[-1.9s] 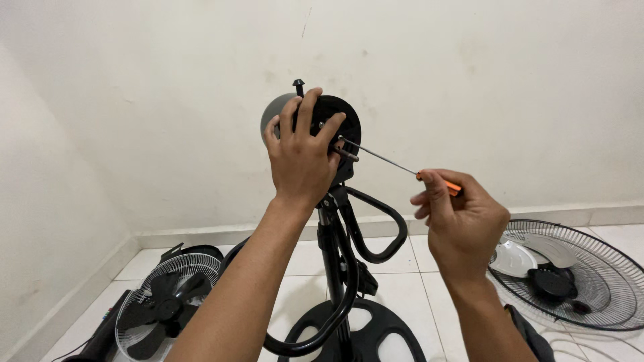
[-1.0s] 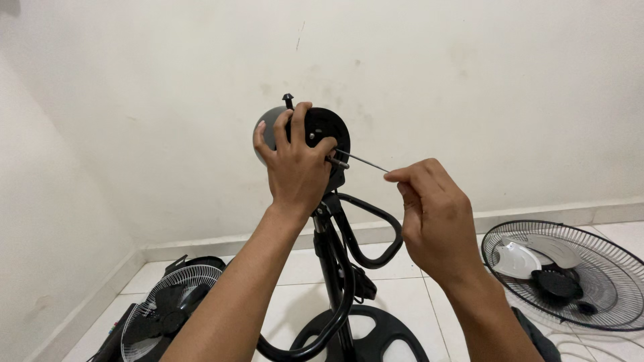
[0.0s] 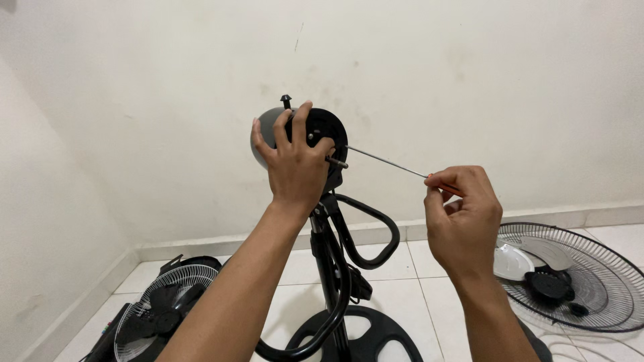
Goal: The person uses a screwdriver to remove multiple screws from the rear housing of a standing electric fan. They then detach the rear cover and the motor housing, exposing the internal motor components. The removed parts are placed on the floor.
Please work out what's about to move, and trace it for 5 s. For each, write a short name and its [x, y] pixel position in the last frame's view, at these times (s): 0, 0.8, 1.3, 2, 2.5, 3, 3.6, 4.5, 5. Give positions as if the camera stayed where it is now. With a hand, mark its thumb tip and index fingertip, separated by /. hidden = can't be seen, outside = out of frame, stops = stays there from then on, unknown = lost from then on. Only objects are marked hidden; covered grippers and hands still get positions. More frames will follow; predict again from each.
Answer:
orange-handled screwdriver: [418, 175] [407, 191] [396, 181] [389, 161] [365, 152] [396, 179] [418, 260] [414, 261] [491, 273]
black vented cover plate: [327, 131] [332, 129] [331, 130] [330, 128] [329, 132] [332, 136] [329, 152] [314, 154] [314, 154]
black motor housing: [270, 129] [269, 130] [270, 128] [269, 129] [269, 136] [268, 137] [273, 133] [279, 138] [279, 138]
left hand: [330, 148]/[327, 153] [336, 148]/[328, 149] [330, 153]/[329, 153] [330, 150]/[330, 149] [326, 152]/[325, 154] [328, 153]/[327, 150] [328, 144]/[323, 150] [378, 171]/[394, 161] [427, 296]/[429, 297]
right hand: [434, 187]/[426, 184] [416, 188]/[416, 189] [406, 185]/[406, 178] [397, 163]/[392, 159] [379, 155]/[380, 151] [413, 193]/[408, 183] [428, 271]/[425, 263] [425, 271]/[421, 263] [514, 283]/[509, 279]

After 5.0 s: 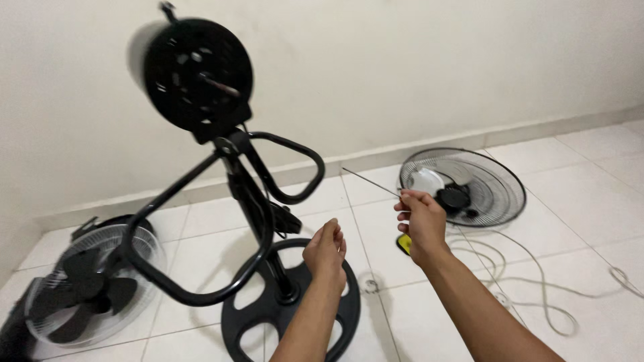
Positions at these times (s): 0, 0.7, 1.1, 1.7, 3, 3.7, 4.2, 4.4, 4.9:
orange-handled screwdriver: [389, 192] [417, 206] [410, 189] [340, 83] [226, 62] [232, 54] [221, 68] [205, 66] [223, 67]
black motor housing: [143, 55] [143, 55] [143, 55] [143, 55] [129, 55] stops
small silver screw: [195, 56] [195, 56] [195, 56] [195, 56] [186, 49] [191, 52] [187, 50] stops
left hand: [335, 221]/[337, 222] [362, 273]/[362, 274] [370, 227]/[361, 244] [170, 133]/[162, 124] [182, 121]/[142, 107] [186, 124]/[136, 104] [192, 130]/[141, 108] [195, 129]/[142, 107] [189, 131]/[136, 104]
right hand: [407, 199]/[403, 196] [427, 209]/[424, 207] [420, 192]/[418, 190] [356, 109]/[357, 100] [241, 56]/[243, 61] [246, 55]/[257, 61] [236, 70]/[243, 69] [210, 63]/[234, 46] [234, 74]/[245, 53]

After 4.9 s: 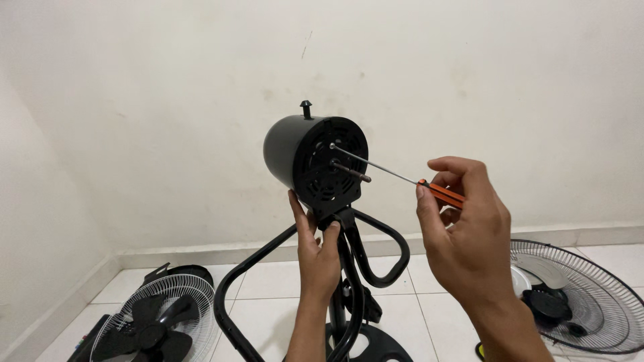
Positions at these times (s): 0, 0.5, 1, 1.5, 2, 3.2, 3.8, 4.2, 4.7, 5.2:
orange-handled screwdriver: [409, 181] [409, 181] [421, 187] [415, 192] [427, 189] [492, 314] [519, 327] [503, 337] [481, 340] outside
black motor housing: [286, 148] [288, 145] [294, 141] [292, 141] [298, 139] [290, 151] stops
left hand: [335, 221]/[290, 190] [336, 156]/[344, 140] [342, 153]/[346, 148] [340, 153]/[344, 151] [337, 152]/[343, 154] [452, 360]/[449, 359] outside [449, 337]/[439, 352] [405, 301]/[403, 315] [436, 291]/[437, 300]
right hand: [420, 189]/[432, 172] [429, 185]/[424, 174] [431, 192]/[434, 168] [425, 199]/[421, 184] [446, 204]/[437, 193] [509, 333]/[509, 327] [535, 340]/[537, 335] [523, 339]/[518, 336] [496, 345]/[488, 347] outside

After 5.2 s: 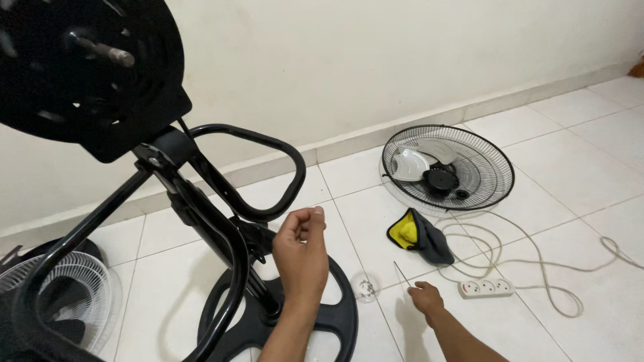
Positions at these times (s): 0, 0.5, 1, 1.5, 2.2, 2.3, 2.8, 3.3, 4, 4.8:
black vented cover plate: [80, 55] [80, 55] [68, 68] [69, 63] [66, 63] [65, 62] [93, 76] [77, 42] [25, 46] [18, 54]
black motor housing: outside outside outside outside outside outside outside [34, 99] [97, 56] [97, 56]
left hand: [320, 209]/[326, 218] [129, 195]/[133, 191] outside outside outside outside outside outside outside [24, 122]/[11, 99]
right hand: [409, 287]/[415, 280] [346, 134]/[346, 128] [103, 11]/outside [82, 41]/outside [46, 23]/outside [45, 24]/outside outside outside outside/[65, 7] outside

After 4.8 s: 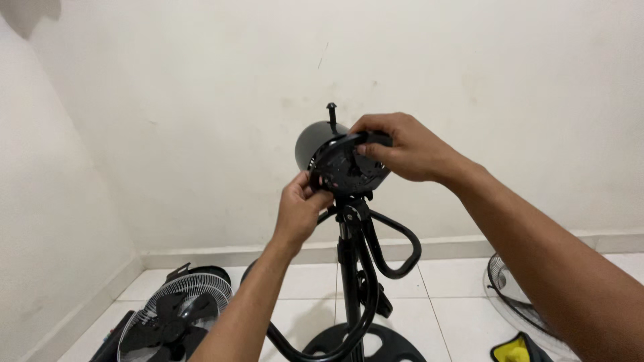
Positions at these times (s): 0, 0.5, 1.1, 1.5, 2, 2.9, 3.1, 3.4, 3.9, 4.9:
black vented cover plate: [352, 164] [360, 163] [368, 171] [471, 223] outside [536, 295] stops
black motor housing: [316, 144] [316, 144] [316, 144] [316, 144] [316, 144] [316, 144] [316, 144] [316, 144] [319, 143] [319, 119]
left hand: [333, 189]/[331, 179] [355, 171]/[338, 164] [344, 178]/[338, 180] [421, 260]/[413, 275] [490, 333]/[486, 341] [470, 308]/[470, 311] [459, 291]/[459, 293] [355, 231]/[356, 231] [306, 161]/[293, 163] [293, 137]/[300, 132]
right hand: [360, 154]/[353, 145] [365, 138]/[359, 135] [389, 148]/[381, 136] [503, 219]/[493, 219] outside [522, 360]/[514, 359] [505, 343]/[494, 340] [446, 260]/[440, 251] [367, 168]/[364, 149] [330, 84]/[318, 99]

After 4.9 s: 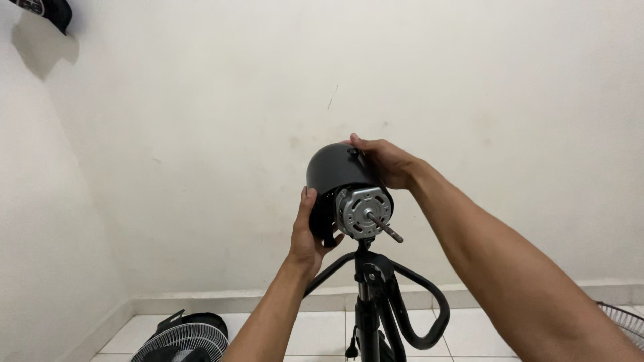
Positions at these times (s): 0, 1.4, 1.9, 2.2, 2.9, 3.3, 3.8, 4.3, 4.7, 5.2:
black motor housing: [340, 176] [362, 148] [473, 244] outside outside outside outside [591, 359] outside outside
left hand: [309, 195]/[314, 186] [312, 171]/[299, 159] [421, 346]/[425, 348] outside outside outside outside outside outside outside
right hand: [350, 137]/[335, 150] [364, 138]/[387, 115] [530, 233]/[502, 234] outside outside outside outside outside outside [482, 306]/[475, 302]

